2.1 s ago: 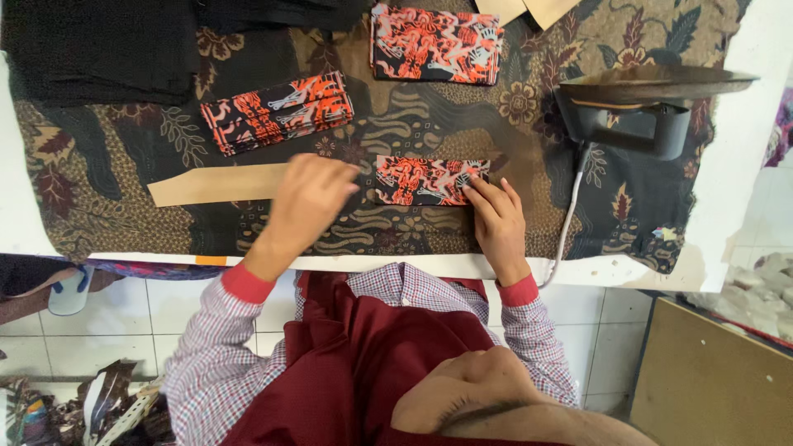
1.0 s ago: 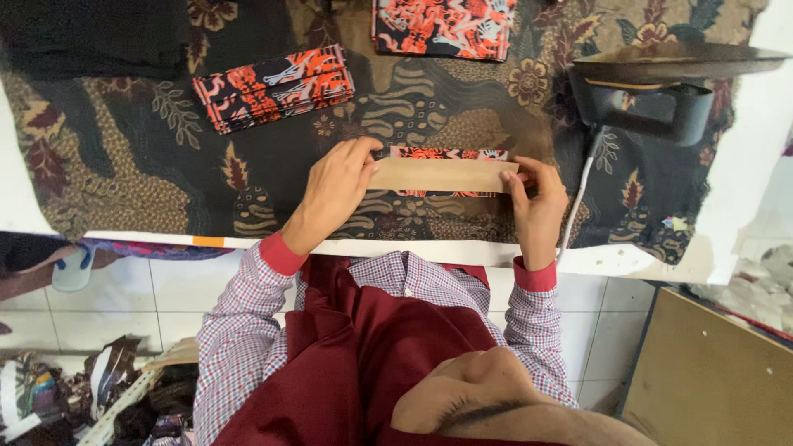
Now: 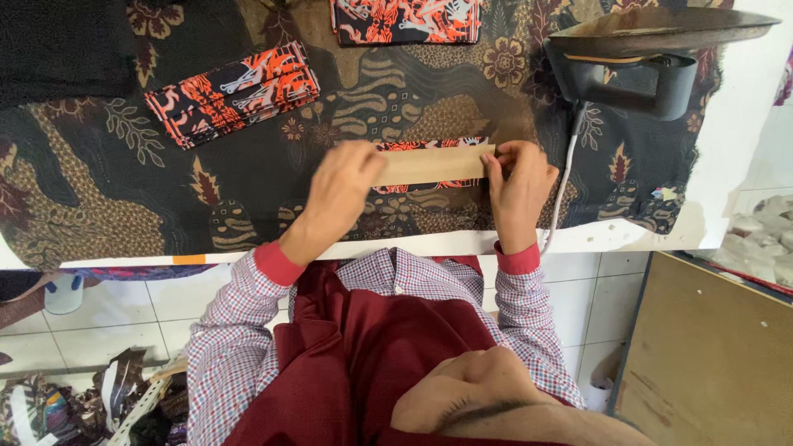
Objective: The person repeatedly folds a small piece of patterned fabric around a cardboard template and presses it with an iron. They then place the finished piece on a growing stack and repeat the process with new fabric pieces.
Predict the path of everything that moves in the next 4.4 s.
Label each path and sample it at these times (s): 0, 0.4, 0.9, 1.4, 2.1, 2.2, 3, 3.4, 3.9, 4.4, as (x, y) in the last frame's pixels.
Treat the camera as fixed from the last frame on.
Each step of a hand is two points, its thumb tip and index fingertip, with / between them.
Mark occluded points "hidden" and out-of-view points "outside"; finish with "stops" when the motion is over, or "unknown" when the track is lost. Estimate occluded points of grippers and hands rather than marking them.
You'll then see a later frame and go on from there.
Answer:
gray clothes iron: (641, 57) (641, 57) (641, 57) (641, 57) (641, 57) (641, 57) (641, 57) (554, 142) (493, 170) (450, 141)
orange and black patterned fabric piece: (431, 146) (426, 145) (429, 145) (440, 162) (449, 165) (451, 165) (456, 162) (457, 159) (439, 162) (412, 170)
left hand: (370, 176)/(383, 163) (403, 194)/(408, 182) (420, 187)/(417, 178) (409, 174)/(423, 155) (427, 179)/(444, 145) (436, 181)/(447, 145) (437, 170)/(453, 139) (437, 167)/(450, 137) (408, 157)/(416, 130) (364, 179)/(370, 171)
right hand: (487, 157)/(503, 150) (474, 183)/(473, 168) (473, 182)/(477, 174) (474, 176)/(477, 166) (471, 175)/(471, 149) (470, 176)/(470, 152) (618, 112)/(669, 100) (574, 148)/(588, 146) (496, 166)/(530, 164) (437, 161)/(463, 143)

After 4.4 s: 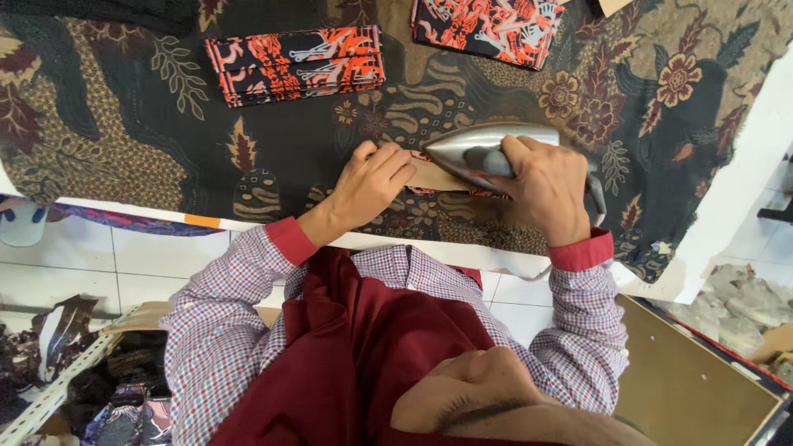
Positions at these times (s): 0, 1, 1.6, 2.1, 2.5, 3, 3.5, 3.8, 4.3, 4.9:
tan cardboard template strip: (431, 176) (439, 175) (408, 164) (436, 171) (438, 173) (299, 151) (273, 159) stops
gray clothes iron: (502, 159) (537, 215) (466, 194) (674, 162) (685, 159) stops
orange and black patterned fabric piece: (452, 177) (462, 163) (461, 161) (466, 173) (466, 173) (461, 172) (464, 172) (465, 172) (472, 171) (474, 171)
left hand: (404, 176)/(411, 169) (419, 186)/(413, 178) (382, 172)/(393, 148) (388, 172)/(396, 151) (387, 160)/(398, 151) (229, 142)/(235, 130) (426, 197)/(437, 187) (425, 192)/(431, 186) (437, 185)/(446, 174) (439, 175)/(446, 163)
right hand: (480, 174)/(510, 163) (510, 230)/(540, 227) (441, 216)/(466, 203) (684, 187)/(676, 179) (522, 203)/(535, 193) (505, 194)/(513, 192) (494, 209)/(491, 195) (482, 204)/(492, 190) (500, 190)/(506, 182) (508, 187)/(524, 182)

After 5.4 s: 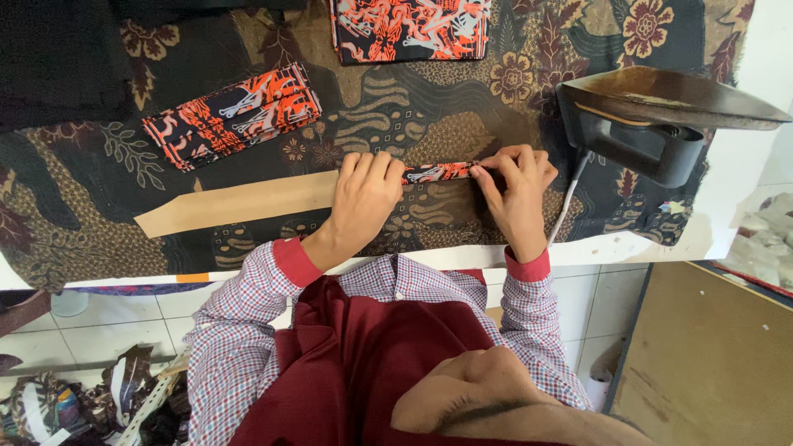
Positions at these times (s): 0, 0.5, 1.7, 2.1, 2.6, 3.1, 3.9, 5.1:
gray clothes iron: (652, 121) (652, 121) (649, 118) (515, 187) (500, 186) (500, 184) (415, 183) (665, 101)
orange and black patterned fabric piece: (426, 173) (428, 172) (431, 171) (429, 171) (406, 178) (402, 178) hidden (419, 168)
left hand: (395, 180)/(396, 171) (399, 178)/(402, 166) (413, 193)/(431, 168) (409, 189)/(425, 167) (386, 192)/(374, 183) (368, 181)/(354, 178) (332, 183)/(340, 172) (375, 175)/(367, 161)
right hand: (471, 170)/(482, 165) (469, 169)/(484, 169) (639, 139)/(658, 132) (498, 201)/(528, 186) (485, 200)/(517, 188) (495, 203)/(511, 180) (402, 203)/(427, 186) (671, 122)/(660, 114)

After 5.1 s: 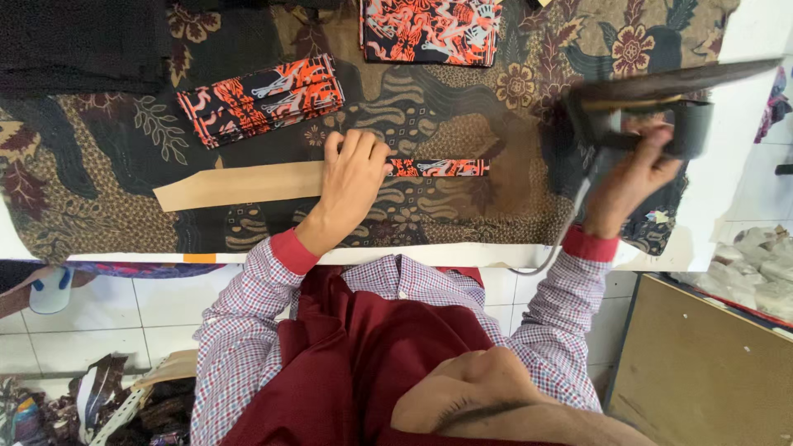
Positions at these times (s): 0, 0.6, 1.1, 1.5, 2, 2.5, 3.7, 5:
tan cardboard template strip: (252, 185) (252, 185) (252, 185) (252, 185) (252, 185) (252, 185) (262, 212) (419, 183)
orange and black patterned fabric piece: (431, 167) (395, 167) (247, 86) (245, 88) (258, 96) stops
orange and black patterned fabric piece: hidden hidden hidden hidden (432, 28) (438, 30) (440, 179) (446, 167)
left hand: (391, 168)/(386, 154) (354, 174)/(349, 169) (175, 119)/(143, 116) (189, 129)/(153, 127) (396, 72)/(399, 56) (398, 39)/(398, 34) (306, 198)/(301, 182) (373, 177)/(370, 167)
right hand: (660, 128)/(649, 124) (443, 164)/(440, 152) (300, 83)/(320, 52) (328, 76)/(342, 57) (464, 57)/(459, 39) (458, 70)/(457, 41) (485, 208)/(477, 193) (495, 187)/(525, 177)

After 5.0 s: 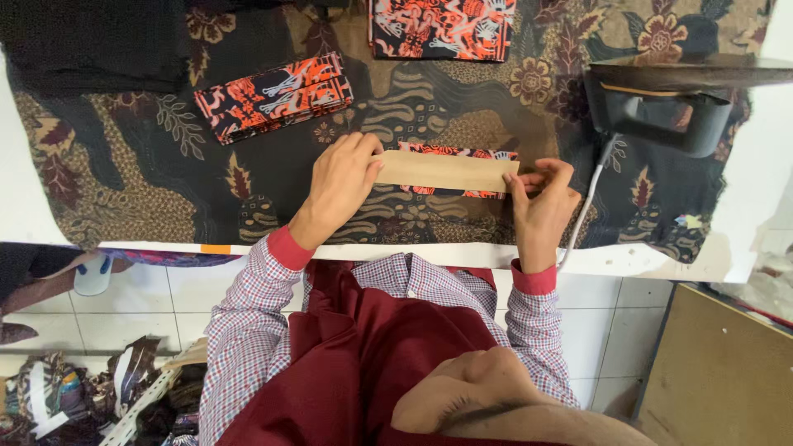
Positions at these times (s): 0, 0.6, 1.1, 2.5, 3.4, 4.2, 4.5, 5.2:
gray clothes iron: (672, 99) (672, 99) (672, 99) (672, 99) (672, 99) (517, 202) (512, 189) (448, 140)
orange and black patterned fabric piece: (456, 154) (456, 154) (459, 153) (482, 174) (481, 175) (473, 175) (446, 171) (441, 185)
left hand: (381, 163)/(377, 153) (408, 187)/(424, 175) (432, 191)/(436, 183) (436, 174)/(471, 151) (467, 190)/(480, 158) (461, 181)/(477, 154) (410, 163)/(421, 150) (404, 197)/(401, 182)
right hand: (508, 175)/(540, 165) (506, 176)/(514, 171) (485, 204)/(498, 185) (500, 185)/(505, 147) (557, 164)/(599, 148) (522, 202)/(544, 209) (512, 189)/(542, 183) (428, 157)/(463, 141)

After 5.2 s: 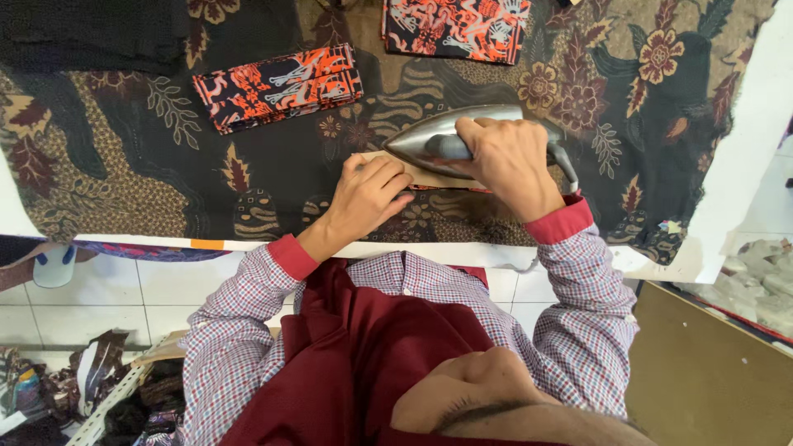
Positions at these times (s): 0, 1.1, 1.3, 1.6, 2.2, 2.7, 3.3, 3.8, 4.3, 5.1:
tan cardboard template strip: (429, 176) (411, 170) (406, 167) (435, 169) (434, 170) (310, 164) (274, 168) stops
gray clothes iron: (461, 142) (463, 198) (459, 193) (580, 157) (646, 132) stops
orange and black patterned fabric piece: (446, 186) (457, 163) (458, 161) (459, 171) (459, 171) (457, 172) (459, 171) stops
left hand: (409, 196)/(408, 182) (379, 176)/(396, 161) (373, 174)/(382, 151) (382, 172)/(387, 145) (381, 159)/(391, 150) (235, 156)/(246, 147) (430, 200)/(438, 192) (436, 192)/(444, 184) (439, 200)/(443, 193) (446, 182)/(454, 172)
right hand: (438, 158)/(474, 144) (436, 212)/(470, 207) (433, 206)/(466, 201) (591, 161)/(599, 153) (515, 198)/(526, 188) (502, 192)/(509, 188) (498, 201)/(495, 187) (487, 196)/(491, 189) (487, 207)/(486, 193) (502, 184)/(505, 173)

